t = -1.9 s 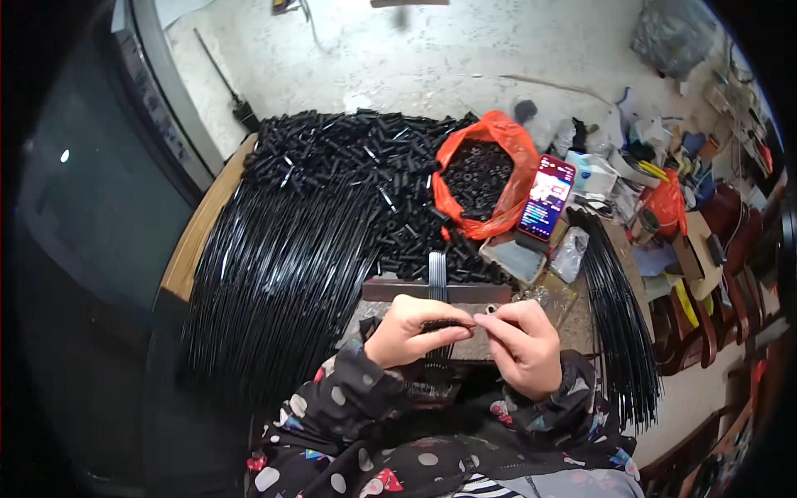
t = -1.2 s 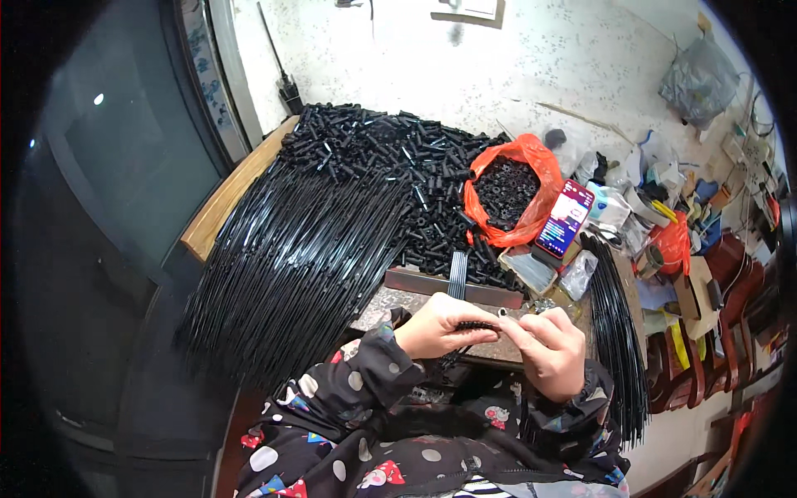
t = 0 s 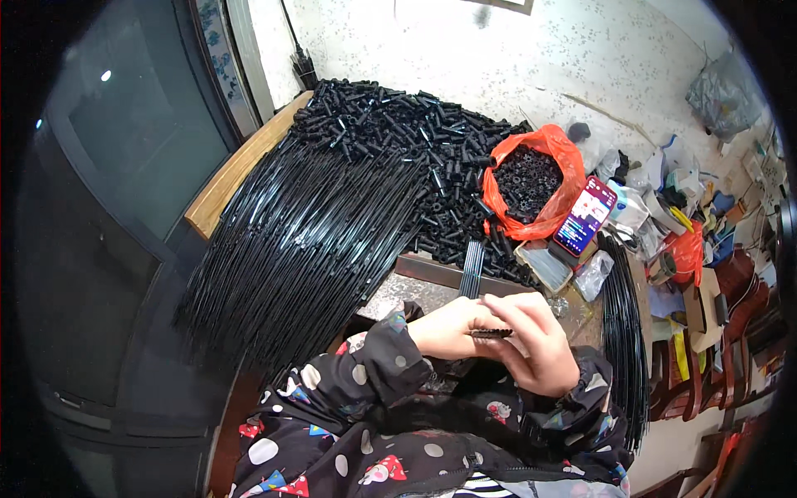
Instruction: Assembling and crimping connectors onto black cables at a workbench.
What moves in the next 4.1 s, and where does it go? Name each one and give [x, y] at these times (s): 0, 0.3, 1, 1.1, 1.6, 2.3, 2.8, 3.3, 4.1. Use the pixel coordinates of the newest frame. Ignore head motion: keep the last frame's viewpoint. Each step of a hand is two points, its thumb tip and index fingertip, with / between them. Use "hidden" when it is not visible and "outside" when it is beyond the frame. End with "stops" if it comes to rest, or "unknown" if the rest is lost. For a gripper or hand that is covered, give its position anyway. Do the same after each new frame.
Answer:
bundle of thin black rods: [471, 334] [460, 346] [451, 343] [448, 349] [439, 368] stops
thin metal wire: [493, 332] [479, 368] [444, 443] stops
left hand: [511, 366]/[523, 341] [470, 373]/[486, 323] [447, 407]/[465, 351] [444, 406]/[462, 353] [445, 413]/[458, 361] [445, 414]/[462, 363] [445, 413]/[464, 360] [446, 404]/[464, 358] [446, 404]/[464, 358]
right hand: [513, 349]/[504, 321] [494, 417]/[472, 403] [551, 282]/[554, 278] [525, 288]/[526, 278] [549, 295]/[553, 292] [505, 313]/[499, 303] [505, 312]/[498, 304] [503, 310]/[497, 301] [501, 307]/[491, 299]

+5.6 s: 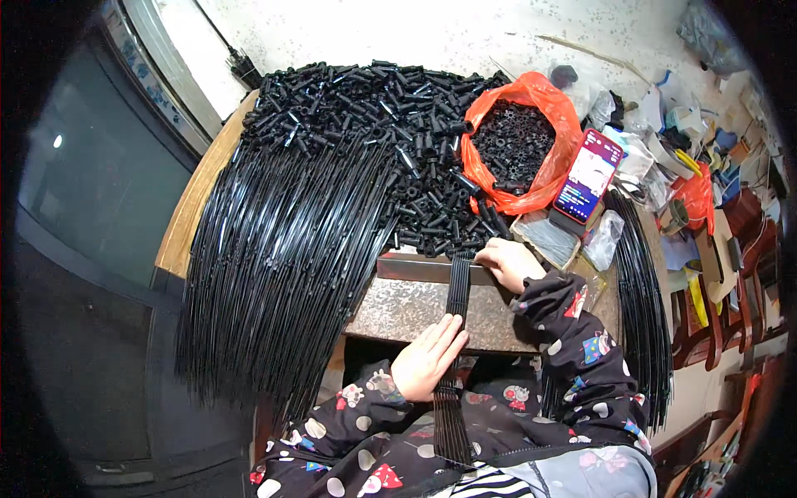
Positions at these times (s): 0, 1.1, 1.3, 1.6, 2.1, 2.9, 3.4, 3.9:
thin metal wire: [466, 258] [481, 262] [482, 266] [475, 265] [461, 267] stops
thin metal wire: hidden hidden hidden hidden hidden hidden [544, 238] [493, 269]
right hand: [496, 277]/[487, 273] [515, 282]/[511, 272] [519, 284]/[516, 277] [517, 286]/[506, 277] [502, 260]/[506, 248] [555, 253]/[558, 247] [558, 252]/[557, 246] [513, 290]/[506, 283]

